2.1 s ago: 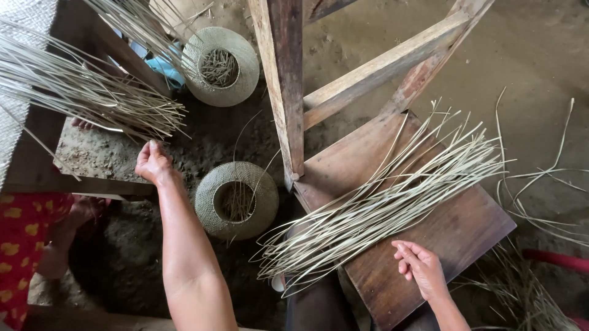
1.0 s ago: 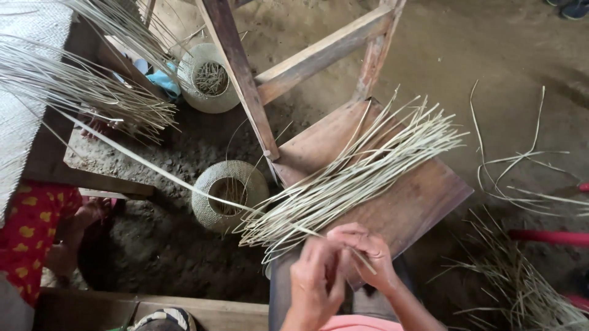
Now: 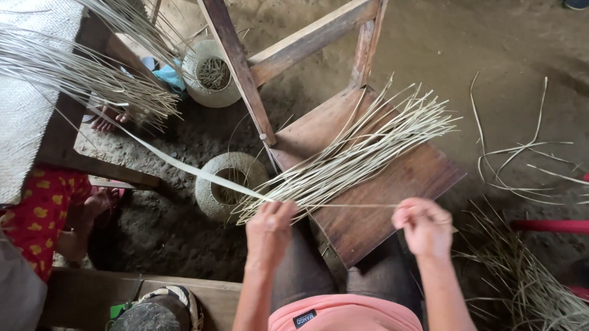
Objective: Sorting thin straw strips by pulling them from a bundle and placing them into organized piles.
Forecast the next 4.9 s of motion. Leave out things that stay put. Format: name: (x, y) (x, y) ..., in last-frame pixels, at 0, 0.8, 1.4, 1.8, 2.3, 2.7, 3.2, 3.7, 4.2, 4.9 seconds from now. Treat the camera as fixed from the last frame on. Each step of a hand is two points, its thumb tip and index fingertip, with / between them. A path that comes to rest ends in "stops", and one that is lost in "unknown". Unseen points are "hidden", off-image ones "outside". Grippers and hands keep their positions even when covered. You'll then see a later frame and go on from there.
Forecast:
thin pale straw strip: (212, 178) (286, 162) (327, 216) (329, 229) (399, 230) (390, 188) (380, 197) (381, 217) (392, 218) (388, 211)
left hand: (291, 211)/(294, 211) (335, 231)/(336, 224) (350, 247)/(344, 251) (347, 247)/(343, 254) (342, 273)/(341, 275) (352, 279)/(358, 285) (362, 271)/(362, 271) (380, 311)/(385, 307) (385, 324)/(382, 320) (323, 309)/(318, 295)
right hand: (405, 206)/(402, 209) (345, 219)/(326, 220) (362, 212)/(354, 220) (357, 221)/(349, 221) (428, 190)/(420, 204) (389, 203)/(358, 215) (353, 250)/(354, 256) (372, 200)/(366, 200) (389, 194)/(383, 195) (406, 181)/(401, 180)

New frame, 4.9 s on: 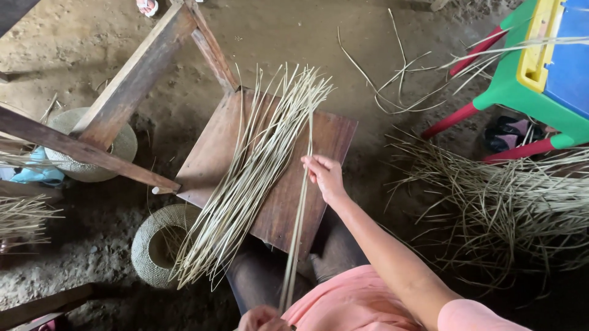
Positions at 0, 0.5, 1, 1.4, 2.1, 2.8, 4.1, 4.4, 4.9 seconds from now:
thin pale straw strip: (303, 198) (295, 219) (288, 226) (281, 190) (286, 180) (280, 179) (257, 188) hidden hidden
right hand: (306, 162)/(302, 162) (298, 200)/(297, 205) (301, 194)/(300, 197) (305, 152)/(304, 155) (310, 134)/(307, 137) (310, 128)/(308, 132) (272, 155)/(275, 152) (280, 167)/(288, 155) (297, 164)/(303, 150)

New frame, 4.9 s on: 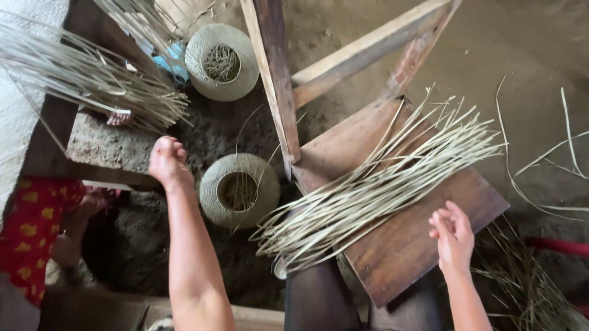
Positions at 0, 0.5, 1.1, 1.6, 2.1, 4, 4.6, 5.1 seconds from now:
thin pale straw strip: hidden (72, 88) (205, 144) (250, 198) (307, 215) (444, 276) (421, 270) (415, 270)
left hand: (169, 140)/(170, 139) (125, 106)/(124, 109) (335, 221)/(334, 223) (296, 231)/(301, 234) (260, 230)/(265, 225) outside unknown
right hand: (435, 214)/(448, 203) (438, 213)/(441, 207) (353, 232)/(349, 226) (443, 235)/(437, 231) (532, 247)/(525, 238) (447, 246)/(437, 242) (445, 243)/(437, 243) (443, 240)/(434, 242)

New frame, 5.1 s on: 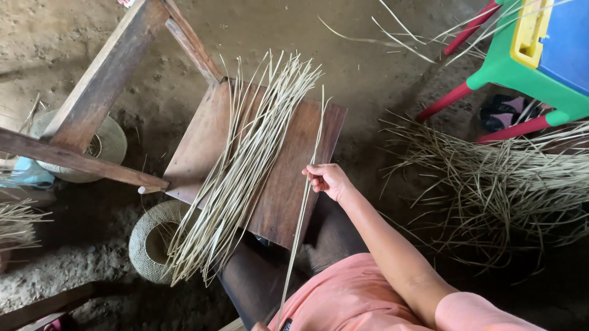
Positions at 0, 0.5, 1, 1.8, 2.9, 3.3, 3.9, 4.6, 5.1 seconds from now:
thin pale straw strip: (304, 202) (297, 200) (269, 170) hidden hidden hidden hidden hidden hidden
thin pale straw strip: hidden hidden hidden outside (75, 228) (79, 231) (109, 236) (182, 222) (249, 215)
right hand: (307, 166)/(305, 172) (315, 156)/(311, 158) (287, 130)/(284, 135) (278, 162)/(277, 165) (234, 218)/(234, 219) (259, 205)/(247, 208) (269, 215)/(274, 220) (426, 78)/(413, 67) (267, 221)/(263, 235)

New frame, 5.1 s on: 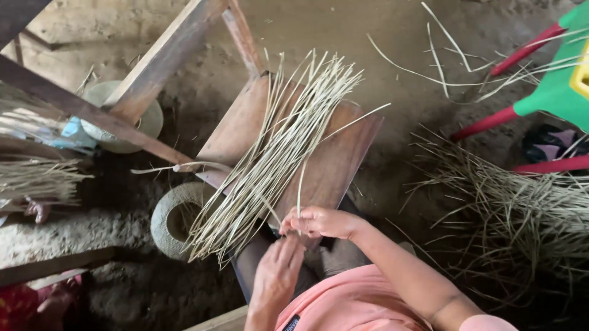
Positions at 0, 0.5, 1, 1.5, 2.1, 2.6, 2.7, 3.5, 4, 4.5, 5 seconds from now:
thin pale straw strip: (274, 213) (319, 184) (304, 194) (302, 198) (299, 205) (296, 188) (295, 177) hidden hidden hidden hidden
left hand: (294, 254)/(301, 243) (338, 285)/(335, 282) (339, 292)/(336, 286) (336, 313)/(338, 326) unknown
right hand: (291, 222)/(284, 235) (315, 151)/(308, 162) (296, 178)/(294, 186) (295, 174)/(294, 182) (295, 171)/(294, 177) (315, 126)/(309, 134) (319, 116)/(311, 126) (287, 171)/(306, 182) (287, 181)/(292, 183) (287, 181)/(285, 181) (292, 182)/(287, 183)

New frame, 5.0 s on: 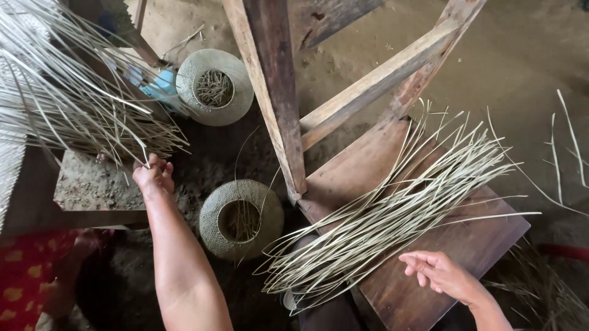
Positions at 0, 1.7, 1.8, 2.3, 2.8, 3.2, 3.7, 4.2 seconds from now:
thin pale straw strip: (106, 115) (392, 326) outside (390, 306) (447, 300) (465, 292) (421, 303) (425, 283)
left hand: (156, 167)/(145, 150) (285, 258)/(284, 259) (292, 262)/(289, 262) (401, 309)/(398, 314) outside outside outside outside
right hand: (413, 266)/(400, 259) outside outside outside/(411, 322) (422, 322)/(416, 323) (487, 309)/(488, 326) outside outside

